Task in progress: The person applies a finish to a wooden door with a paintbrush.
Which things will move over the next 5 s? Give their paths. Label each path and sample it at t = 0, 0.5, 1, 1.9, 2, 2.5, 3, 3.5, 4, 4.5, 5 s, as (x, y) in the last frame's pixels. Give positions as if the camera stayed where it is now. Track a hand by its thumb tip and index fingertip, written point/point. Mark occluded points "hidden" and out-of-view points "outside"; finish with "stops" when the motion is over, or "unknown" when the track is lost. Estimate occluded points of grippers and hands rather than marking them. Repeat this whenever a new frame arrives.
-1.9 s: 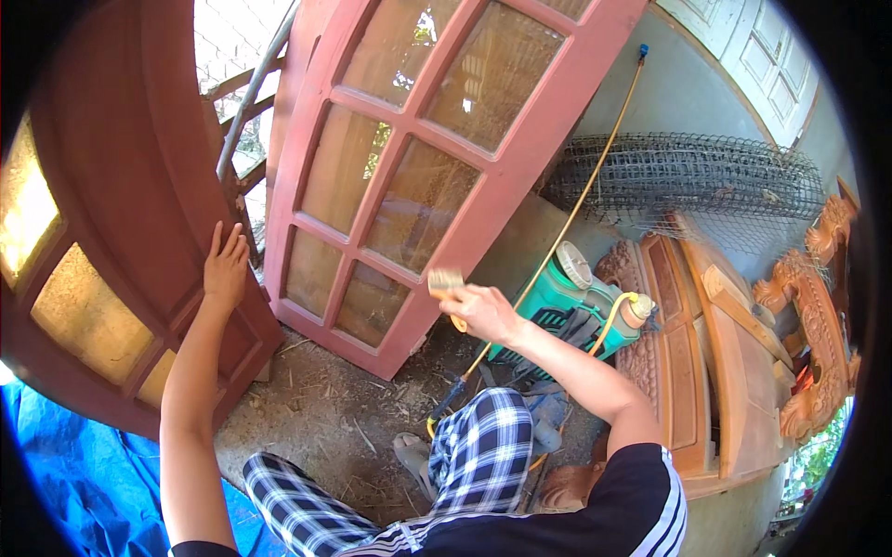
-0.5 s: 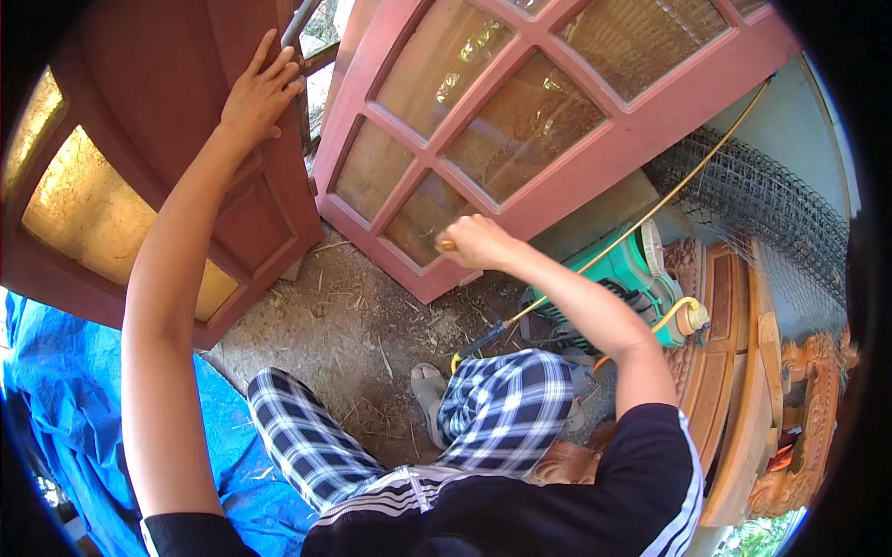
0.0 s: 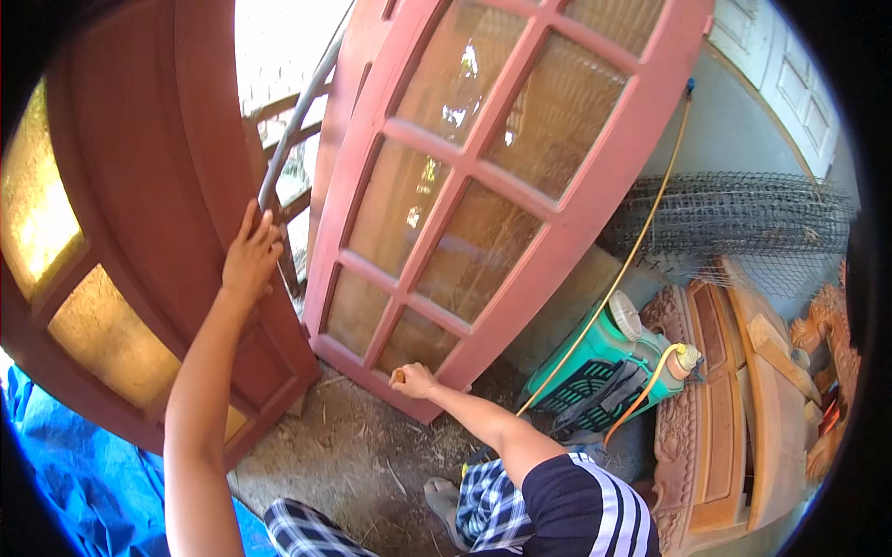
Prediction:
paintbrush with orange handle: (396, 377) (544, 97) (520, 159) (727, 82) (735, 61) (580, 26) (411, 73) (385, 128) (391, 181) (407, 216) (578, 16)
left hand: (267, 288)/(276, 239) (266, 298)/(274, 252) (280, 292)/(278, 253) (286, 296)/(277, 255) (286, 298)/(278, 260) (272, 239)/(282, 216) (252, 252)/(256, 213) (253, 257)/(252, 223) (259, 253)/(256, 217) (257, 255)/(255, 217) (257, 249)/(257, 207)
right hand: (392, 387)/(392, 383) (541, 97)/(539, 90) (517, 169)/(513, 158) (718, 90)/(714, 85) (723, 55)/(718, 50) (582, 34)/(575, 29) (400, 82)/(398, 83) (394, 140)/(397, 146) (385, 209)/(393, 204) (411, 234)/(412, 229) (570, 14)/(564, 13)

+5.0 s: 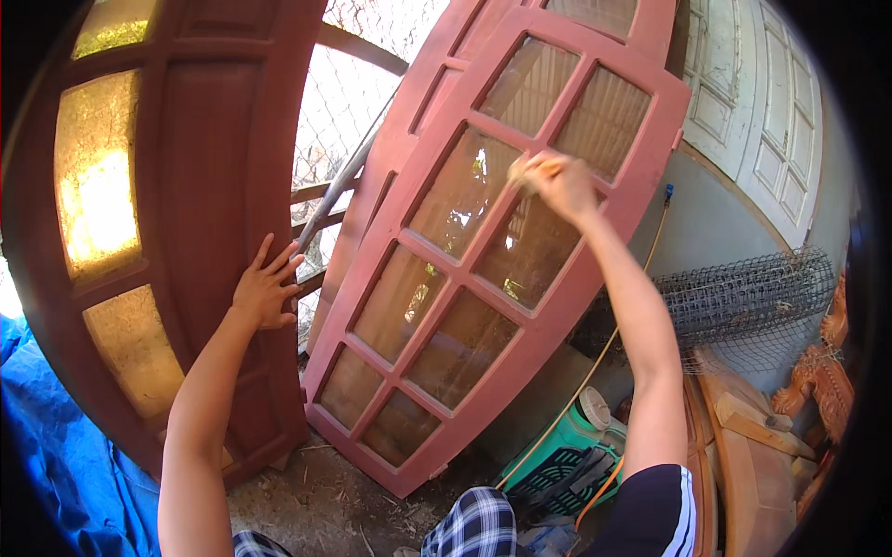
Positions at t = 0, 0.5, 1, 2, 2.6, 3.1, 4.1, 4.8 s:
paintbrush with orange handle: (537, 170) (539, 130) (476, 78) (693, 26) (695, 48) (671, 13) outside outside
left hand: (292, 320)/(295, 289) (295, 320)/(293, 289) (295, 287)/(304, 264) (503, 1)/(502, 11) (562, 14)/outside (542, 2)/outside (530, 1)/outside outside
right hand: (530, 170)/(527, 167) (539, 132)/(540, 139) (470, 84)/(470, 84) (693, 25)/(693, 24) (695, 51)/(693, 48) (671, 15)/(669, 13) outside/(638, 3) outside

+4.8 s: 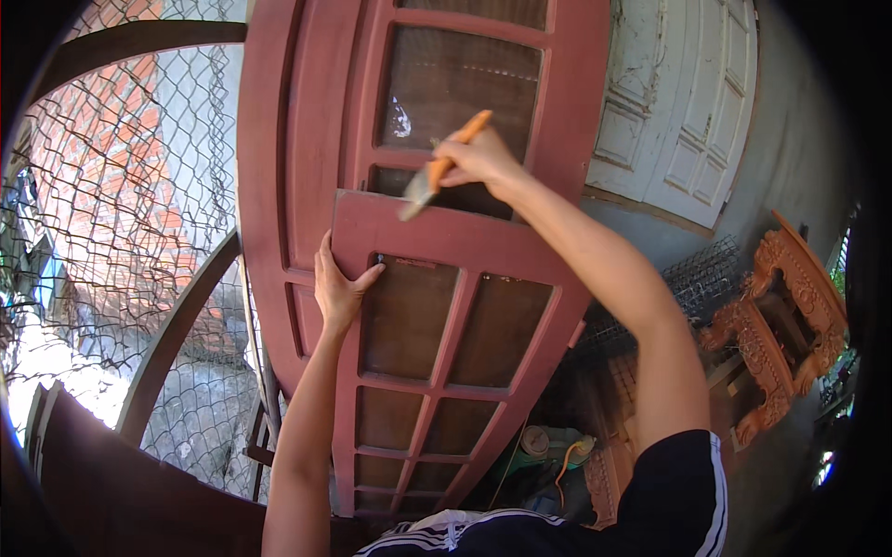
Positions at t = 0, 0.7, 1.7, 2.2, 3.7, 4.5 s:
paintbrush with orange handle: (440, 167) (605, 204) (385, 109) (536, 32) (325, 106) (246, 139)
left hand: (380, 267)/(328, 231) (397, 267)/(348, 238) (375, 258)/(322, 223) (376, 253)/(323, 218) (351, 257)/(297, 227) (331, 272)/(280, 247)
right hand: (437, 150)/(437, 155) (606, 193)/(601, 196) (373, 108)/(373, 115) (530, 24)/(531, 24) (324, 100)/(322, 101) (243, 143)/(243, 142)

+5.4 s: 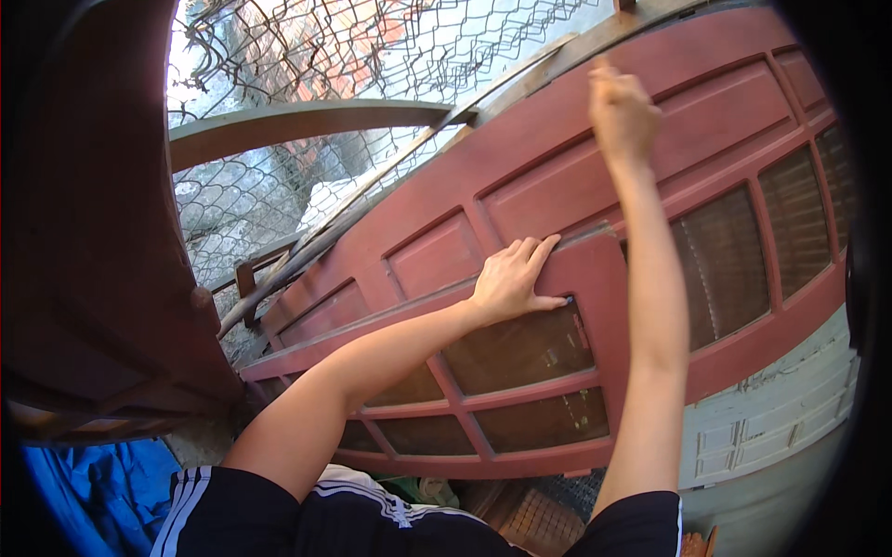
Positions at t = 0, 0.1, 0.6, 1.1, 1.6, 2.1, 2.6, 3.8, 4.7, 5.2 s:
paintbrush with orange handle: (604, 77) (516, 119) (474, 207) (434, 240) (367, 275) (363, 266) (348, 287) (723, 366) (805, 329) (805, 247)
left hand: (560, 302)/(555, 234) (555, 294)/(551, 231) (554, 307)/(541, 249) (424, 372)/(415, 320) (381, 383)/(375, 333) (374, 383)/(358, 329) (378, 390)/(369, 333) (671, 313)/(678, 297) (677, 302)/(673, 296) (672, 300)/(671, 289)
right hand: (594, 76)/(597, 76) (499, 121)/(507, 120) (471, 213)/(473, 209) (428, 248)/(430, 239) (359, 278)/(364, 275) (355, 268)/(358, 270) (345, 290)/(342, 287) (723, 364)/(723, 356) (802, 322)/(803, 322) (809, 244)/(804, 239)

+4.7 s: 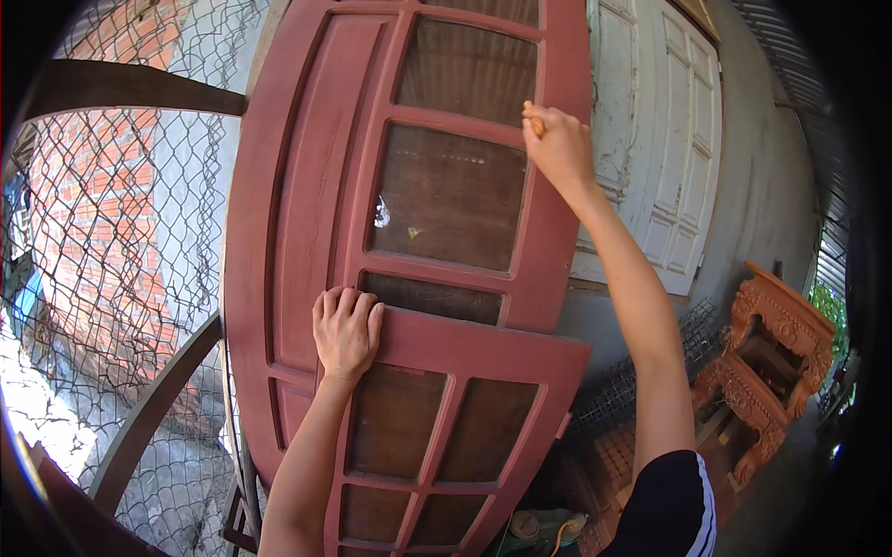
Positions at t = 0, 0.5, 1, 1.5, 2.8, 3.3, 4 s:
paintbrush with orange handle: (535, 123) (450, 80) (480, 143) (379, 255) (569, 344) (578, 329) (604, 326)
left hand: (375, 303)/(371, 301) (378, 302)/(371, 294) (374, 306)/(368, 300) (370, 315)/(364, 298) (391, 329)/(387, 318) (392, 326)/(388, 318) (397, 334)/(390, 325)
right hand: (522, 124)/(526, 122) (447, 73)/(442, 77) (471, 135)/(468, 134) (374, 257)/(368, 252) (575, 347)/(568, 340) (579, 336)/(591, 340) (607, 313)/(606, 313)

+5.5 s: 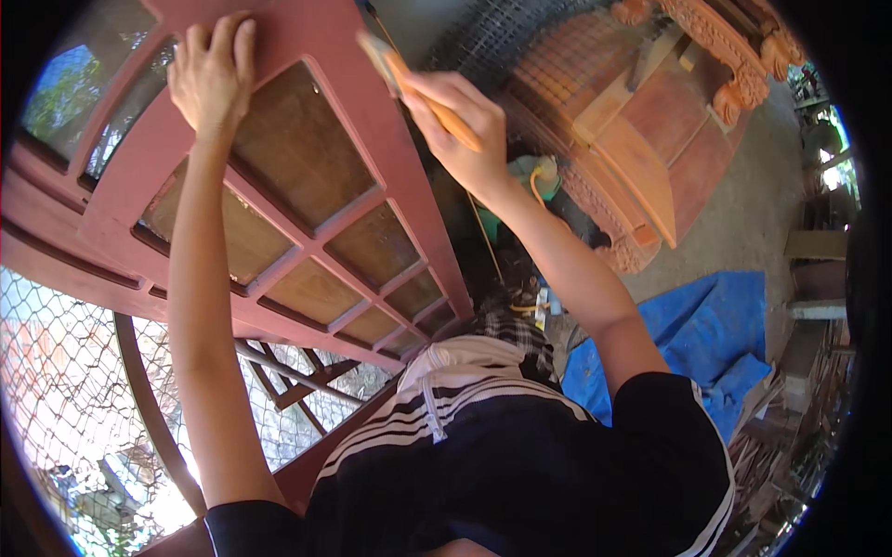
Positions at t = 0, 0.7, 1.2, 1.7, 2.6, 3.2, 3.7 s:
paintbrush with orange handle: (413, 86) (423, 149) (413, 151) (455, 126) (466, 159) (313, 262) (286, 301)
left hand: (248, 25)/(245, 13) (253, 21)/(244, 20) (234, 21)/(222, 27) (243, 24)/(230, 28) (255, 19)/(244, 22) (217, 58)/(205, 47) (210, 87)/(182, 70)
right hand: (408, 101)/(406, 80) (438, 175)/(422, 160) (437, 173)/(418, 164) (469, 119)/(460, 116) (479, 152)/(469, 149) (316, 277)/(306, 269) (289, 318)/(282, 308)

